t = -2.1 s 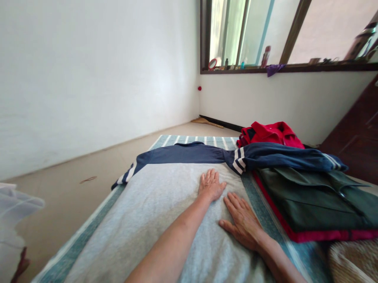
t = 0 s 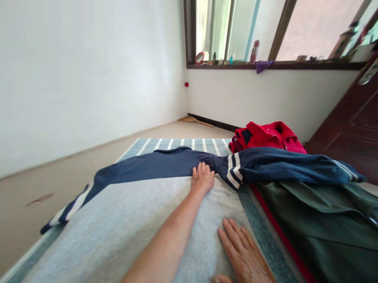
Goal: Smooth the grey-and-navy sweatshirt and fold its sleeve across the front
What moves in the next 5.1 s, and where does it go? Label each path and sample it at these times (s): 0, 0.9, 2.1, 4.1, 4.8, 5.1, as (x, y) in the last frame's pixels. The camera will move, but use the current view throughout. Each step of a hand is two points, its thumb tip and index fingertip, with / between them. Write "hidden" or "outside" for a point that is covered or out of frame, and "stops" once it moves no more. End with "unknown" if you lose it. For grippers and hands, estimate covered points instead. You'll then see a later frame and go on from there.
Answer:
grey-and-navy sweatshirt: (162, 212) (157, 215) (156, 202) (156, 207) (155, 205) (154, 204)
left hand: (212, 173)/(208, 166) (210, 173)/(209, 168) (205, 162)/(205, 165) (107, 163)/(110, 164) (206, 166)/(202, 159) (206, 166)/(202, 160)
right hand: (213, 280)/(216, 232) (216, 169)/(212, 165) (213, 168)/(208, 166) stops

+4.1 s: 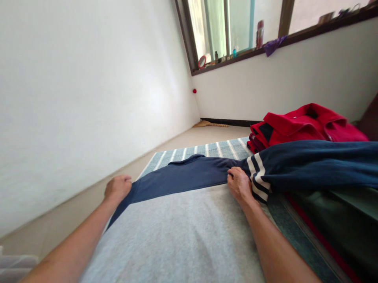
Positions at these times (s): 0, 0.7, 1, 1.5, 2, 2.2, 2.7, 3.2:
left hand: (129, 181)/(132, 181) (224, 171)/(219, 164) (224, 171)/(219, 164) (224, 171)/(212, 163) stops

